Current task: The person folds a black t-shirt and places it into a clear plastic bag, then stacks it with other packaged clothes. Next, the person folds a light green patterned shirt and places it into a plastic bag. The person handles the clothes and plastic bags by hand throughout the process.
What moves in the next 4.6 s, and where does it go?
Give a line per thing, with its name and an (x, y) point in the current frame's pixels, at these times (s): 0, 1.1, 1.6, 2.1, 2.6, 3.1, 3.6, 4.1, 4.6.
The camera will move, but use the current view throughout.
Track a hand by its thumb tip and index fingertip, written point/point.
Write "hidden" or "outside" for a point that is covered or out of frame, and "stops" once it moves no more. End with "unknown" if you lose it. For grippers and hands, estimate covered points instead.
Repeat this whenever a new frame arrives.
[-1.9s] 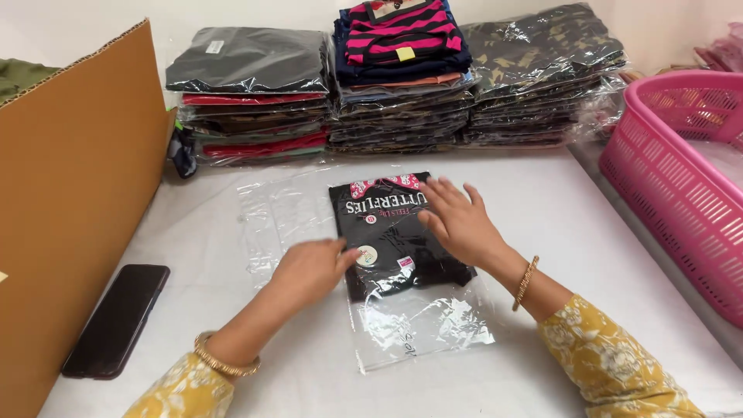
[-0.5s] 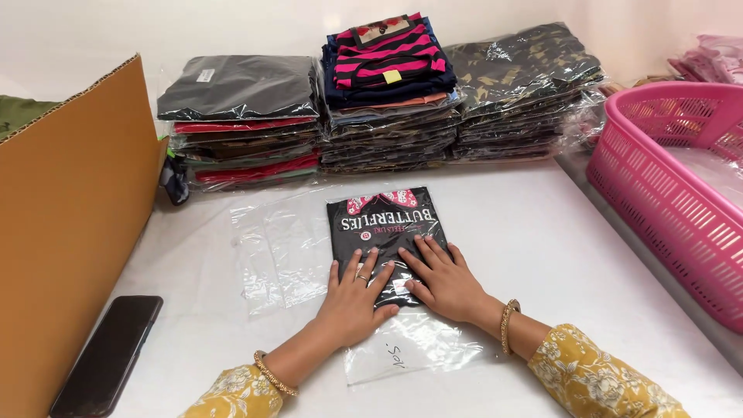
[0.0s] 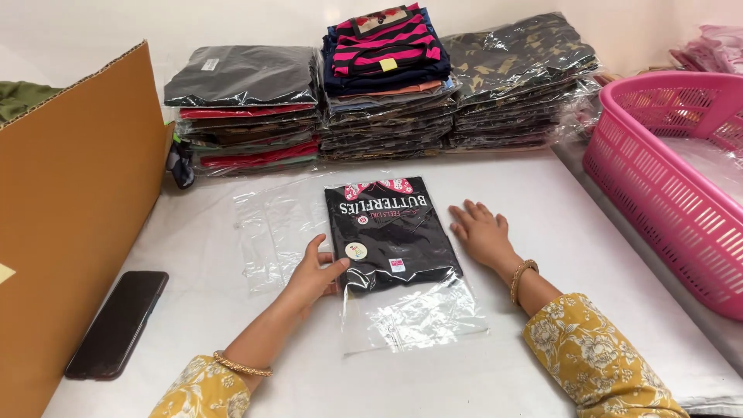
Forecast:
black butterfly t-shirt in clear bag: (390, 236) (360, 229) (364, 257) (353, 233) (355, 231) (355, 233) (360, 234) (358, 242) (370, 241)
left hand: (346, 260)/(324, 235) (300, 316)/(325, 287) (308, 336)/(317, 333) (305, 281)/(306, 285) (307, 253)/(299, 263) (302, 252)/(295, 263) (311, 252)/(302, 263) (365, 310)/(364, 279) (336, 263)/(334, 248)
right hand: (452, 226)/(450, 209) (438, 294)/(411, 260) (443, 332)/(444, 326) (425, 276)/(429, 278) (421, 250)/(429, 254) (415, 250)/(424, 252) (418, 247)/(428, 254) (415, 257)/(419, 237) (438, 266)/(414, 234)

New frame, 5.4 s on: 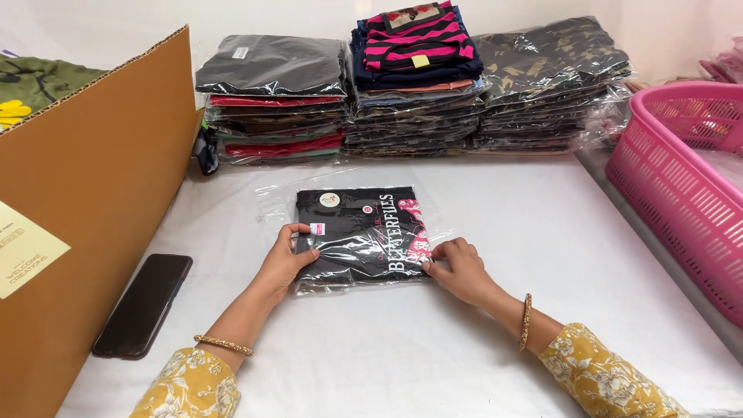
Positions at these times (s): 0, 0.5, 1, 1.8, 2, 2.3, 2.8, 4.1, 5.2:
black butterfly t-shirt in clear bag: (361, 236) (375, 236) outside (294, 56) (295, 63) (287, 60) (275, 75) stops
empty clear plastic bag: (284, 207) (284, 207) (284, 207) (284, 207) (284, 207) (360, 214) (355, 264) (373, 258) (377, 263)
left hand: (320, 252)/(310, 230) (340, 265)/(336, 239) (293, 47)/outside (295, 79)/(282, 64) (324, 93)/(316, 60) (334, 95)/(329, 75) (326, 303)/(335, 268) (390, 318)/(394, 285) (390, 318)/(394, 287)
right hand: (425, 266)/(436, 255) (438, 255)/(440, 229) (427, 57)/(439, 18) (362, 110)/(358, 88) (379, 174)/(374, 165) (387, 258)/(376, 232) (413, 251)/(399, 247) (395, 88)/(388, 53) (400, 69)/(402, 40)

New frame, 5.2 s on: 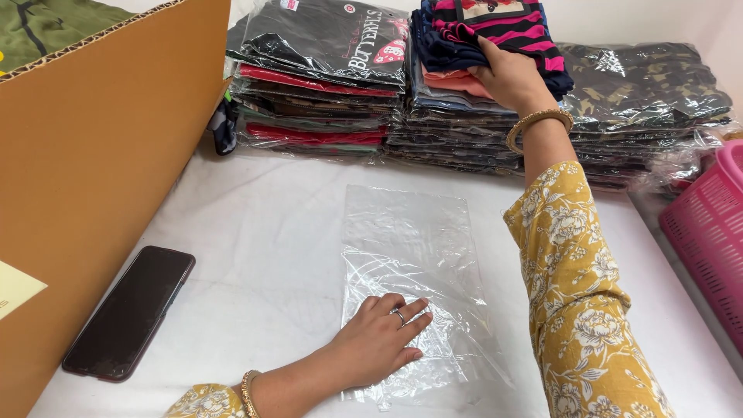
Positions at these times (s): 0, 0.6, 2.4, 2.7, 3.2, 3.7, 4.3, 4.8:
empty clear plastic bag: (412, 288) (412, 288) (255, 305) (269, 350) stops
light green patterned shirt: hidden hidden outside outside hidden (574, 330) (537, 292) (416, 263)
folded pink-striped and navy clothes: (493, 37) (494, 40) (506, 80) stops
left hand: (420, 356)/(427, 318) (419, 353)/(427, 314) (314, 252)/(317, 212) outside (669, 43)/(705, 7) (489, 359)/(506, 297) (300, 189)/(307, 184) (268, 232)/(261, 216)
right hand: (471, 68)/(480, 34) (449, 68)/(453, 41) unknown

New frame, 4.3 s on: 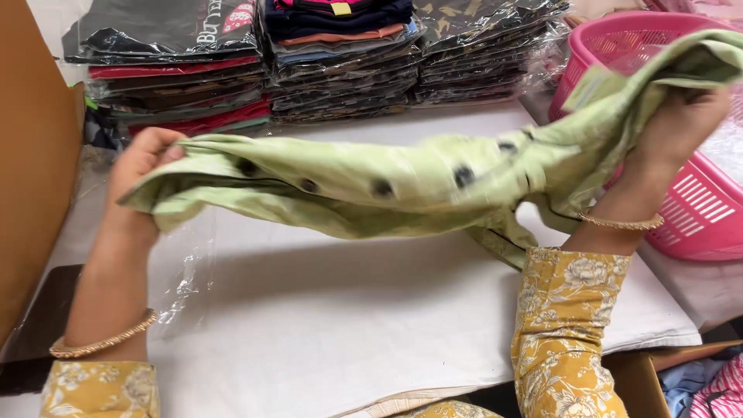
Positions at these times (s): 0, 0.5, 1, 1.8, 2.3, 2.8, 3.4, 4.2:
light green patterned shirt: (430, 183) (343, 201) (328, 195) (307, 172) (430, 200) (491, 146) (336, 225) (343, 242)
left hand: (185, 154)/(192, 148) (189, 209)/(181, 199) (381, 222)/(362, 170) (272, 182)/(277, 168) (218, 220)/(263, 168) (310, 333)/(329, 244) (190, 364)/(146, 302) (133, 347)/(139, 305)
right hand: (679, 84)/(672, 70) (555, 109)/(559, 105) (405, 137)/(399, 118) (430, 150)/(406, 130) unknown

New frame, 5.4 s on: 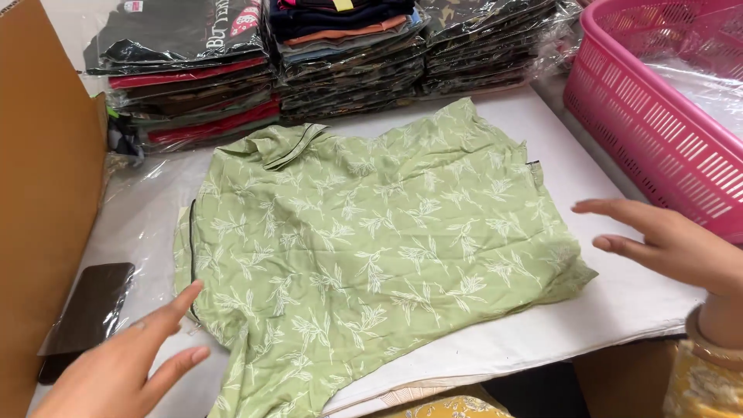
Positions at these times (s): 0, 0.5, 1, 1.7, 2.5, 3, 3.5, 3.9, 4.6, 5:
light green patterned shirt: (377, 244) (380, 238) (381, 227) (375, 221) (372, 230) (382, 223) (371, 215) (371, 215) (380, 199) (384, 192)
left hand: (213, 352)/(204, 286) (248, 194)/(240, 172) (271, 152)/(255, 139) (285, 126)/(274, 113) (305, 175)/(290, 160) (245, 239)/(233, 212) (299, 302)/(307, 261) (208, 381)/(210, 359) (205, 204)/(192, 169) (191, 247)/(198, 252)
right hand: (588, 240)/(574, 207) (489, 163)/(494, 144) (469, 117)/(476, 103) (420, 109)/(426, 100) (420, 147)/(419, 122) (509, 163)/(512, 144) (470, 264)/(459, 227) (597, 264)/(589, 230) (528, 169)/(525, 167) (551, 182)/(552, 172)

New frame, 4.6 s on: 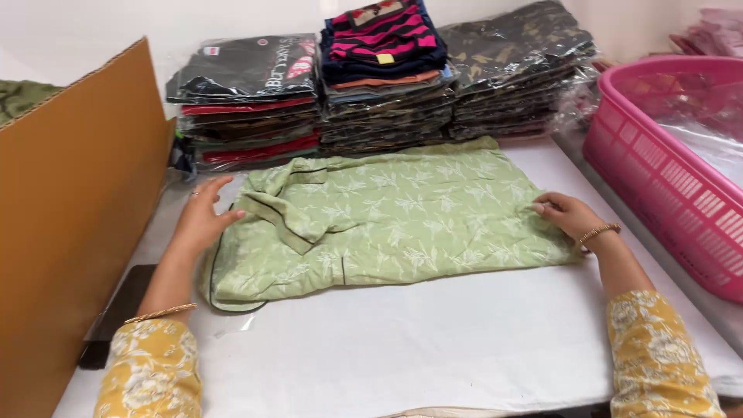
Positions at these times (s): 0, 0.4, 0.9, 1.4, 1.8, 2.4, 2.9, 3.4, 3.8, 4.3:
light green patterned shirt: (395, 221) (399, 217) (409, 213) (393, 213) (383, 218) (389, 219) (396, 218) (388, 208) (395, 212) (403, 214)
left hand: (238, 214)/(231, 182) (221, 252)/(225, 257) (246, 272)/(252, 238) (261, 292)/(268, 257) (282, 273)/(280, 260) (317, 283)/(309, 248) (314, 282)/(292, 248) (296, 286)/(273, 276) (307, 261)/(302, 236) (326, 271)/(310, 238)
right hand: (538, 207)/(536, 205) (563, 223)/(565, 214) (573, 240)/(569, 212) (566, 240)/(562, 216) (521, 231)/(521, 202) (543, 216)/(555, 196) (319, 250)/(301, 238) (345, 265)/(327, 262) (335, 268)/(316, 255) (414, 261)/(412, 226)

